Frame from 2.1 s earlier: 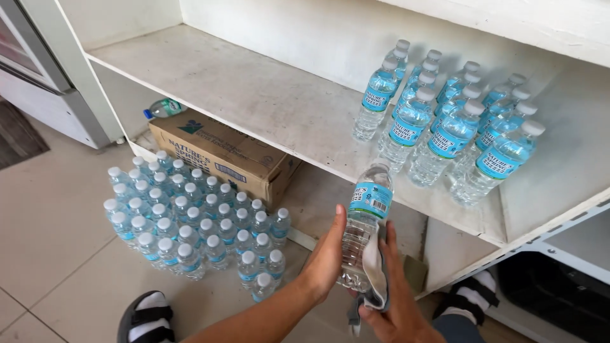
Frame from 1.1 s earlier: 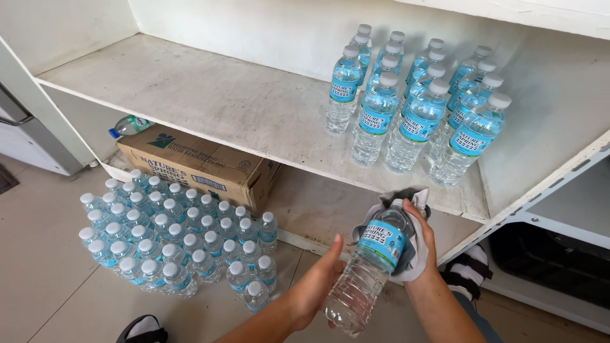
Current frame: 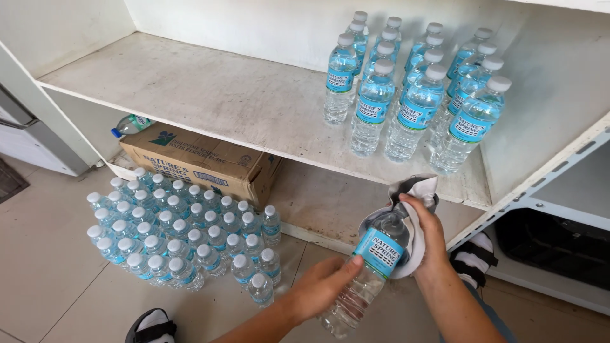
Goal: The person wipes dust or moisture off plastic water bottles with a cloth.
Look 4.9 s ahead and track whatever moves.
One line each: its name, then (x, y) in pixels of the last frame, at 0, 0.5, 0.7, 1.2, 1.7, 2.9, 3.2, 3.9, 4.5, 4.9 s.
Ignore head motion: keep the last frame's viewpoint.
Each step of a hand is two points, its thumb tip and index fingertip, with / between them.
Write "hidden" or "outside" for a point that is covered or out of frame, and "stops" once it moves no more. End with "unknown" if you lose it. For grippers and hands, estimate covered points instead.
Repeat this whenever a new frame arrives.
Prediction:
clear water bottle with blue label: (368, 272) (331, 239) (328, 237) (358, 271) (331, 242) (259, 243) (272, 247) (281, 251) (292, 255) (278, 227)
gray and white cloth: (408, 217) (344, 272) (345, 269) (398, 215) (343, 279) (281, 227) (294, 199) (307, 201) (317, 194) (297, 232)
left hand: (356, 257)/(351, 283) (309, 222)/(331, 233) (308, 222)/(322, 238) (343, 245)/(336, 276) (307, 223)/(312, 233) (238, 235)/(245, 234) (254, 232)/(267, 248) (263, 232)/(272, 242) (275, 234)/(282, 244) (261, 217)/(273, 235)
right hand: (405, 196)/(396, 201) (329, 279)/(326, 258) (335, 266)/(332, 265) (400, 196)/(390, 197) (333, 279)/(329, 282) (268, 222)/(264, 211) (290, 196)/(290, 187) (307, 195)/(305, 188) (317, 187)/(314, 181) (287, 225)/(299, 202)

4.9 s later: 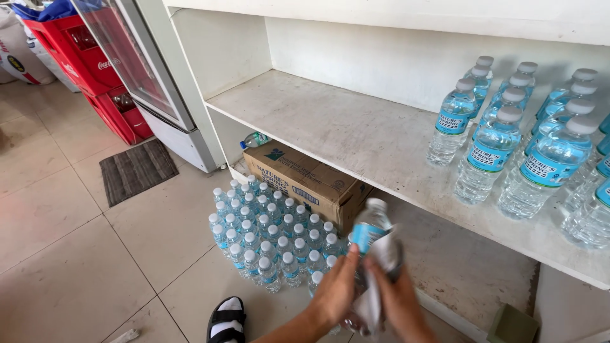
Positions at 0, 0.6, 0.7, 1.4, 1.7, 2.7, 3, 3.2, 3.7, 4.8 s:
clear water bottle with blue label: (364, 262) (384, 252) (377, 249) (353, 243) (397, 284) (404, 295) (409, 297) (407, 297) (388, 271) (401, 275)
gray and white cloth: (381, 272) (401, 264) (389, 266) (355, 299) (427, 237) (450, 239) (462, 237) (450, 241) (413, 267) (415, 308)
left hand: (350, 247)/(357, 268) (362, 236)/(383, 244) (352, 229)/(378, 245) (326, 222)/(369, 245) (376, 251)/(389, 265) (380, 251)/(407, 293) (378, 250)/(406, 289) (408, 279)/(385, 293) (373, 250)/(383, 272) (376, 243)/(412, 265)
right hand: (373, 262)/(388, 241) (391, 253)/(409, 221) (378, 272)/(407, 229) (359, 301)/(365, 258) (412, 240)/(434, 202) (443, 226)/(438, 217) (455, 229)/(449, 223) (441, 230)/(441, 222) (399, 260)/(422, 230) (414, 336)/(407, 277)

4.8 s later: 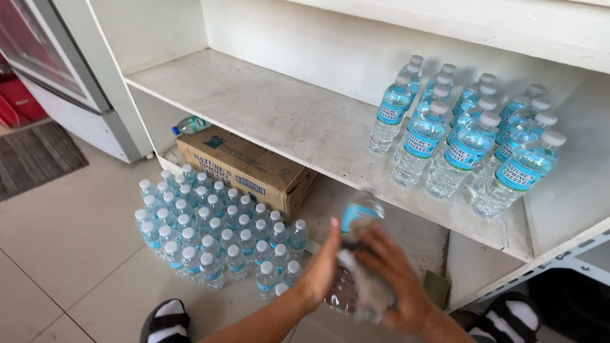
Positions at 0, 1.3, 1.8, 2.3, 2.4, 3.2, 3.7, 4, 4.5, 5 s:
clear water bottle with blue label: (352, 250) (354, 254) (366, 279) (357, 273) (367, 274) (360, 269) (374, 280) (366, 270) (367, 283) (368, 270)
gray and white cloth: (368, 276) (332, 316) (401, 267) (379, 270) (397, 241) (369, 285) (414, 247) (345, 326) (401, 272) (382, 296)
left hand: (329, 222)/(360, 239) (311, 225)/(355, 246) (345, 244)/(366, 278) (335, 232)/(366, 274) (348, 239)/(360, 257) (337, 238)/(358, 270) (354, 248)/(358, 270) (334, 238)/(345, 255) (352, 247)/(357, 266) (349, 239)/(359, 268)
right hand: (368, 300)/(359, 250) outside/(325, 329) (386, 286)/(404, 235) (371, 303)/(369, 255) (389, 260)/(394, 220) (364, 304)/(382, 256) (401, 269)/(412, 224) outside/(342, 323) (393, 285)/(417, 238) (384, 316)/(384, 267)

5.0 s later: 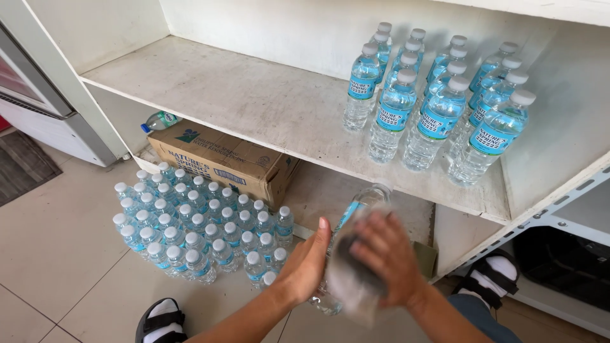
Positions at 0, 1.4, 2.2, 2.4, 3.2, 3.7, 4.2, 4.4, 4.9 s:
clear water bottle with blue label: (343, 248) (346, 258) (347, 236) (351, 257) (335, 235) (340, 240) (343, 239) (354, 259) (371, 280)
gray and white cloth: (355, 272) (372, 246) (326, 284) (380, 227) (329, 283) (344, 281) (343, 287) (391, 228) (404, 226)
left hand: (320, 218)/(336, 246) (326, 222)/(340, 242) (312, 219)/(338, 236) (325, 224)/(339, 241) (302, 213)/(342, 233) (314, 218)/(350, 240) (315, 218)/(343, 241) (333, 227)/(351, 242) (360, 251)/(351, 283)
right hand: (358, 291)/(355, 243) (361, 264)/(383, 217) (346, 282)/(334, 268) (367, 245)/(378, 205) (339, 292)/(335, 269) (351, 288)/(344, 254) (345, 293)/(342, 259) (374, 241)/(385, 202) (406, 216)/(393, 218)

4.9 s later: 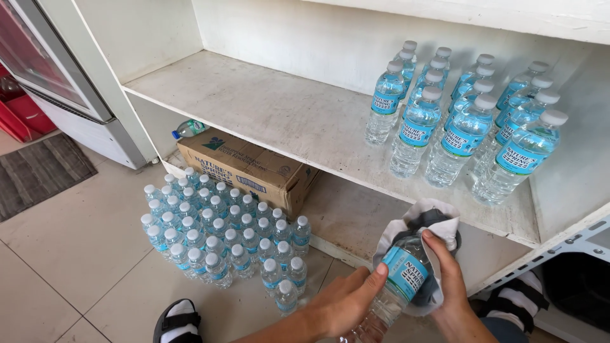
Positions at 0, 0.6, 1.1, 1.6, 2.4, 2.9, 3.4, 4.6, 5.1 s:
clear water bottle with blue label: (391, 295) (383, 294) (412, 276) (379, 248) (402, 245) (420, 275) (432, 274) (414, 280) (396, 243)
gray and white cloth: (425, 243) (426, 248) (470, 233) (393, 225) (414, 242) (468, 243) (480, 233) (468, 229) (394, 287)
left hand: (381, 264)/(370, 296) (402, 328)/(349, 269) (413, 237)/(423, 279) (363, 207)/(389, 231) (390, 213)/(412, 236) (429, 246)/(414, 261) (428, 233)/(451, 268) (407, 237)/(429, 271) (380, 213)/(399, 239)
right hand: (428, 232)/(414, 234) (426, 237)/(415, 239) (464, 224)/(457, 217) (378, 257)/(400, 206) (400, 252)/(437, 221) (459, 232)/(451, 227) (474, 219)/(470, 206) (464, 219)/(458, 214) (388, 279)/(386, 270)

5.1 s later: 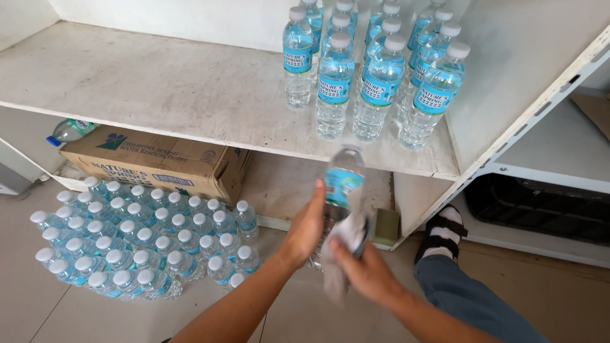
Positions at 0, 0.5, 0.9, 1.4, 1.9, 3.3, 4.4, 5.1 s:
clear water bottle with blue label: (336, 208) (369, 241) (350, 237) (344, 216) (348, 253) (333, 257) (337, 258) (301, 231)
gray and white cloth: (343, 250) (416, 179) (386, 191) (356, 244) (380, 196) (358, 194) (364, 195) (314, 270)
left hand: (315, 183)/(339, 202) (361, 201)/(382, 245) (351, 202)/(359, 244) (343, 192)/(330, 230) (347, 233)/(342, 265) (312, 248)/(335, 277) (321, 252)/(336, 279) (273, 234)/(301, 242)
right hand: (335, 245)/(333, 235) (408, 172)/(405, 171) (379, 187)/(376, 181) (350, 230)/(342, 221) (374, 187)/(362, 190) (354, 183)/(345, 183) (355, 186)/(349, 184) (299, 278)/(304, 240)

